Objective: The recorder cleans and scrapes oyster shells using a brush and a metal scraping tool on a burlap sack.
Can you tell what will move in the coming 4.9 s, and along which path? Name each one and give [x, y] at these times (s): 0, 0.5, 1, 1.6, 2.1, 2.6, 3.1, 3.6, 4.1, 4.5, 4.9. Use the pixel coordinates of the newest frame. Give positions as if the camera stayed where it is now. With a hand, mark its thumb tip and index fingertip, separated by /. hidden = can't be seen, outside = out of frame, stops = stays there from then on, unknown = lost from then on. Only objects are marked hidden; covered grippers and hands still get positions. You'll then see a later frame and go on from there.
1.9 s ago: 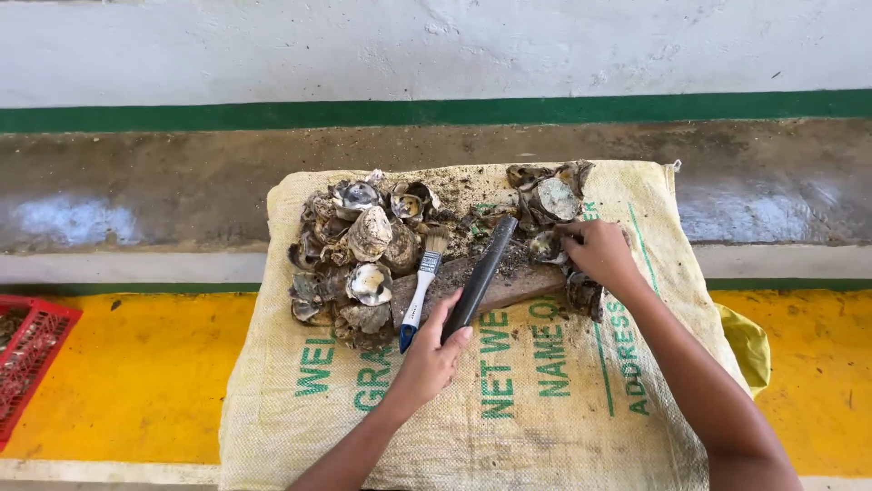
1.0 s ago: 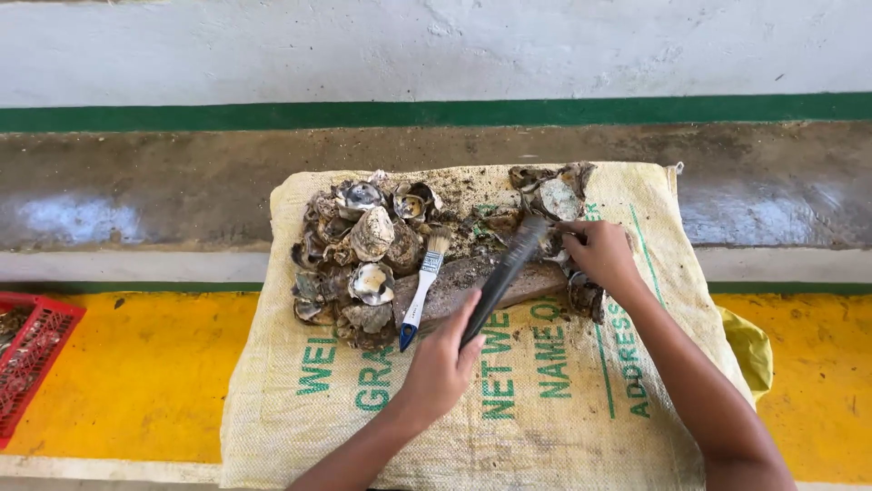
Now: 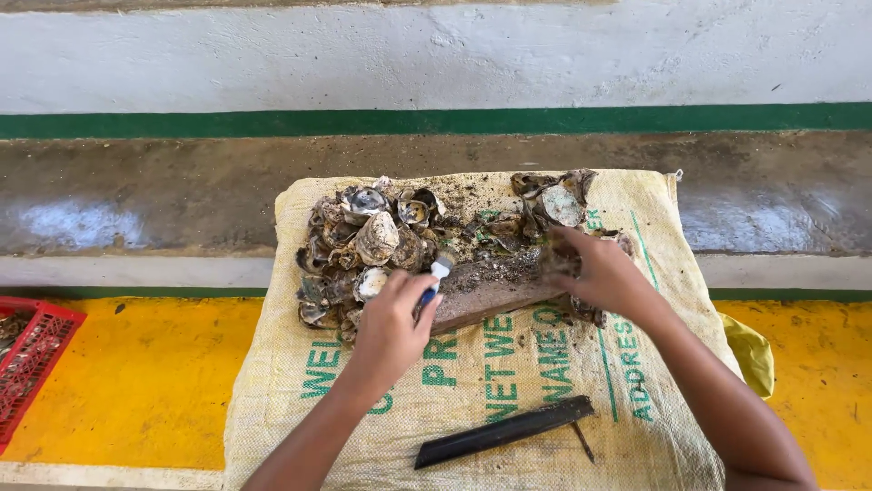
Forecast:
paintbrush with white and blue handle: [433, 280] [478, 248] [499, 247] [496, 247] [497, 245] [499, 239] [509, 247] [514, 243] [515, 242] [509, 239] [506, 243]
dark cupped oyster shell: [559, 259] [530, 220] [535, 221] [529, 220] [536, 217] [539, 220] [537, 218] [536, 223] [540, 217] [534, 220] [531, 223]
left hand: [437, 297]/[431, 281] [485, 254]/[486, 247] [510, 261]/[504, 254] [507, 256]/[502, 249] [511, 255]/[508, 247] [516, 245]/[513, 241] [519, 254]/[512, 246] [522, 256]/[517, 241] [523, 259]/[519, 247] [519, 256]/[513, 240] [517, 255]/[512, 246]
right hand: [545, 281]/[547, 237] [541, 231]/[538, 190] [545, 231]/[542, 194] [539, 237]/[538, 196] [543, 235]/[543, 194] [553, 222]/[549, 203] [555, 218]/[549, 192] [551, 221]/[536, 214] [557, 214]/[542, 195] [551, 218]/[536, 194] [549, 221]/[534, 196]

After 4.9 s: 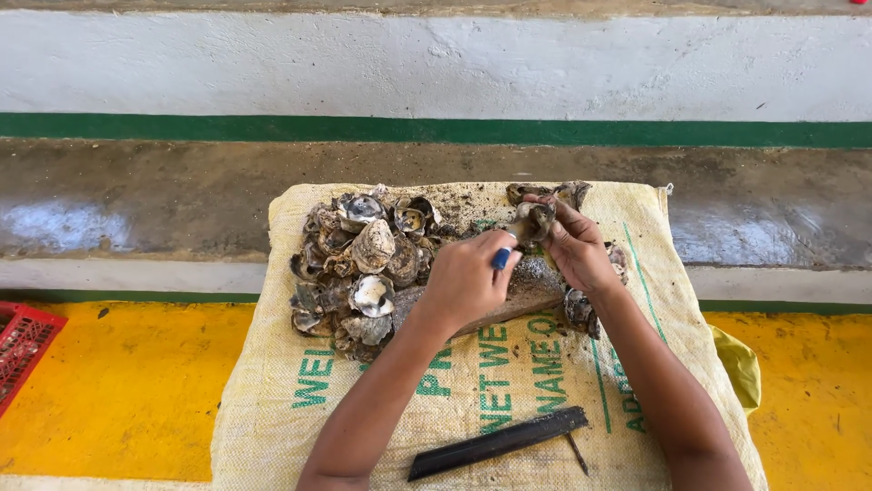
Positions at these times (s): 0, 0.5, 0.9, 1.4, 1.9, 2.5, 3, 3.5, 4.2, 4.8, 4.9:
paintbrush with white and blue handle: [510, 243] [498, 233] [503, 235] [495, 235] [485, 228] [496, 238] [470, 223] [484, 238] [500, 238] [503, 242] [512, 251]
left hand: [520, 255]/[515, 246] [510, 236]/[504, 232] [512, 241]/[503, 235] [500, 234]/[495, 232] [496, 230]/[490, 225] [506, 239]/[495, 235] [474, 211]/[468, 217] [489, 232]/[485, 233] [512, 241]/[499, 235] [522, 250]/[505, 244] [522, 253]/[509, 245]
right hand: [551, 222]/[537, 197] [534, 238]/[527, 212] [555, 217]/[543, 215] [543, 230]/[540, 232] [539, 234]/[540, 233] [537, 234]/[536, 232] [547, 225]/[542, 220] [556, 229]/[546, 212] [558, 215]/[534, 205] [561, 223]/[556, 211] [560, 220]/[555, 212]

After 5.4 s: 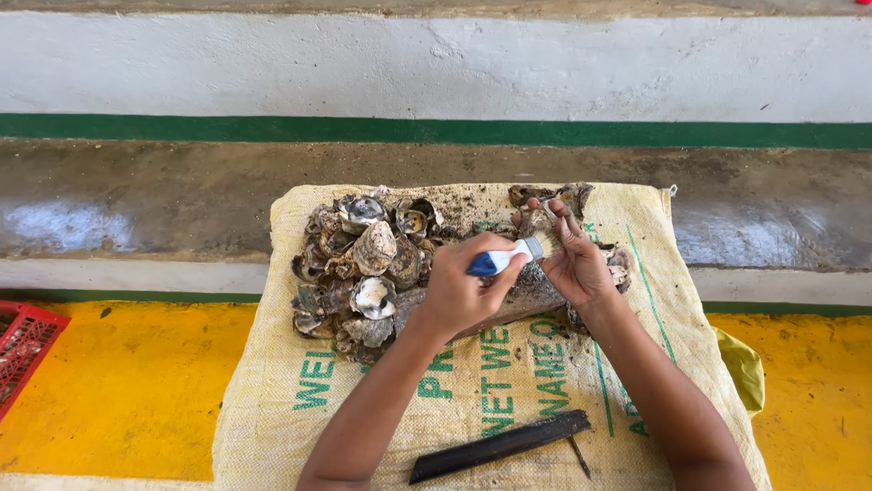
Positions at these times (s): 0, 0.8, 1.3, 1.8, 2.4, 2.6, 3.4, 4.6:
paintbrush with white and blue handle: [514, 254] [495, 246] [485, 238] [487, 228] [475, 225] [461, 218] [474, 234] [489, 238]
dark cupped oyster shell: [540, 229] [536, 242] [539, 227] [538, 229] [544, 226] [540, 231] [521, 243] [527, 239]
left hand: [521, 254]/[509, 250] [504, 237]/[500, 239] [504, 239]/[494, 240] [502, 241]/[495, 239] [485, 230]/[481, 230] [468, 216]/[467, 218] [489, 231]/[483, 233] [495, 229]/[491, 231]
right hand: [562, 227]/[552, 204] [553, 224]/[525, 214] [573, 213]/[541, 208] [572, 209]/[528, 211] [570, 217]/[545, 218] [567, 214]/[534, 220] [529, 265]/[516, 239] [534, 262]/[519, 230]

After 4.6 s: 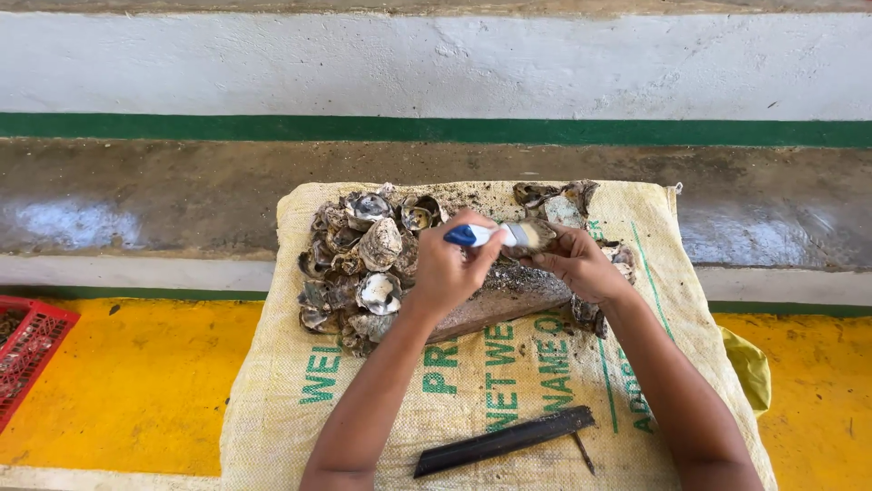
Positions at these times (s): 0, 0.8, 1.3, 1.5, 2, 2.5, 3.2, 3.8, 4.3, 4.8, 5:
paintbrush with white and blue handle: [492, 236] [520, 256] [491, 235] [494, 238] [471, 219] [456, 212] [319, 213] [441, 270] [441, 306] stops
long black metal scraper: [504, 441] [504, 441] [504, 441] [504, 441] [504, 441] [504, 441] [504, 441] [504, 441] [504, 441] [505, 439] [508, 414]
dark cupped oyster shell: [530, 237] [545, 219] [551, 217] [548, 216] [552, 215] [532, 252] [396, 216] [405, 217] stops
pale ridged oyster shell: hidden hidden hidden hidden hidden hidden hidden [499, 238] [506, 233] [532, 216] [546, 237]
left hand: [498, 227]/[494, 229] [532, 260]/[525, 256] [504, 233]/[491, 232] [503, 240]/[496, 238] [486, 225]/[482, 227] [462, 211]/[460, 212] [319, 213]/[310, 210] [443, 285]/[449, 274] [430, 338]/[447, 318] [494, 470]/[473, 423] [490, 446]/[468, 425]
right hand: [537, 260]/[522, 228] [571, 216]/[535, 205] [579, 215]/[551, 194] [574, 230]/[556, 183] [588, 203]/[537, 200] [559, 238]/[514, 228] [404, 223]/[393, 210] [559, 212]/[550, 176] [521, 224]/[489, 218] [550, 205]/[530, 193] [558, 233]/[543, 222]

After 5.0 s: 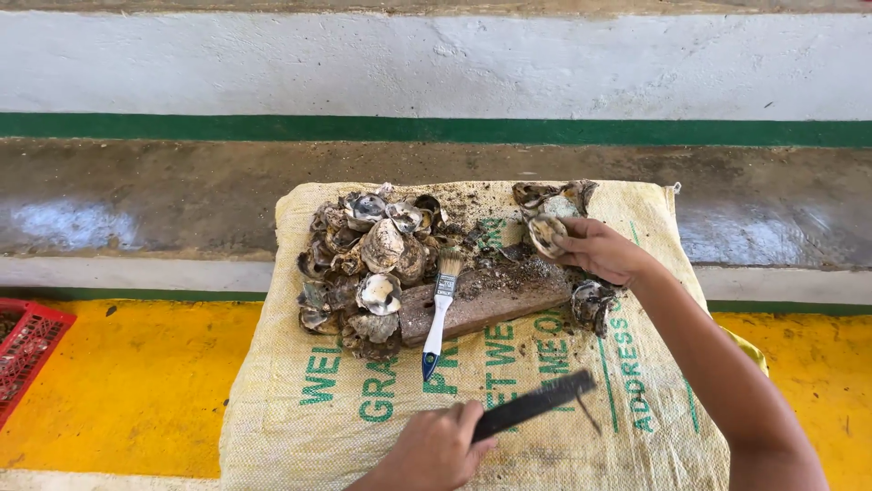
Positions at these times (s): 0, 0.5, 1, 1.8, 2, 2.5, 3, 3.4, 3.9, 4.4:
paintbrush with white and blue handle: [441, 308] [441, 308] [441, 308] [441, 308] [441, 308] [441, 308] [441, 308] [441, 308] [441, 308] [443, 290]
long black metal scraper: [511, 413] [495, 301] [508, 279] [517, 303] [516, 296] [513, 291] [509, 275] [512, 287] [482, 358] [474, 368]
pale ridged oyster shell: [548, 236] [554, 259] [556, 259] [557, 262] [558, 263] [558, 262] [555, 260] [559, 265] [548, 288] [584, 267]
left hand: [493, 445]/[471, 424] [481, 368]/[470, 315] [499, 350]/[484, 294] [502, 358]/[489, 303] [502, 353]/[488, 296] [498, 354]/[485, 294] [498, 352]/[479, 293] [497, 350]/[482, 293] [470, 379]/[450, 351] [437, 312]/[425, 296]
right hand: [558, 232]/[543, 221] [564, 255]/[554, 242] [570, 253]/[566, 240] [570, 253]/[564, 241] [568, 251]/[565, 241] [571, 252]/[567, 242] [572, 257]/[566, 242] [571, 256]/[567, 243] [556, 311]/[560, 299] [585, 276]/[591, 237]

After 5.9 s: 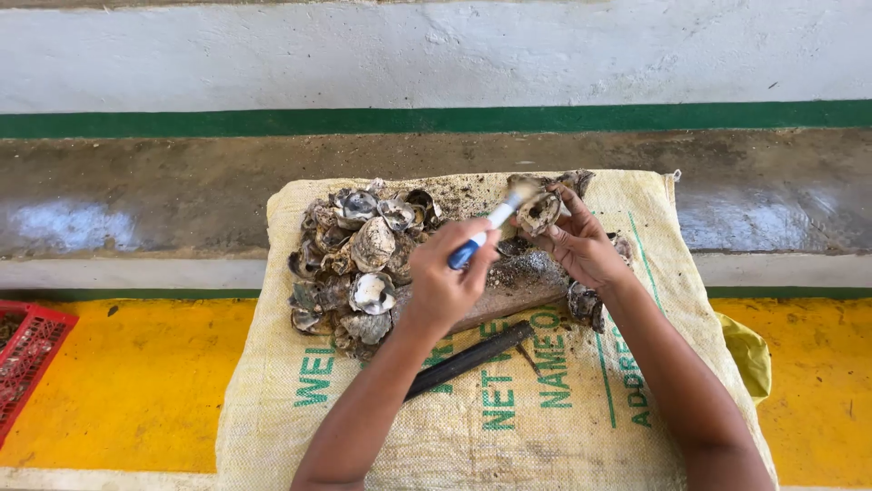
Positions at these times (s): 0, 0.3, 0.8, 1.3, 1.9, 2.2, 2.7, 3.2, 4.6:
paintbrush with white and blue handle: [490, 225] [510, 234] [512, 249] [492, 241] [514, 245] [513, 247] [456, 219] [463, 222] [500, 253]
left hand: [490, 232]/[488, 225] [509, 246]/[508, 238] [518, 258]/[515, 250] [502, 252]/[502, 248] [520, 266]/[518, 259] [533, 277]/[526, 263] [460, 215]/[456, 218] [478, 225]/[474, 220] [507, 261]/[503, 256]
right hand: [548, 228]/[546, 187] [549, 228]/[552, 184] [551, 228]/[556, 186] [552, 236]/[561, 203] [546, 230]/[551, 190] [546, 230]/[549, 186] [528, 237]/[535, 209] [523, 248]/[537, 244] [553, 217]/[542, 221]

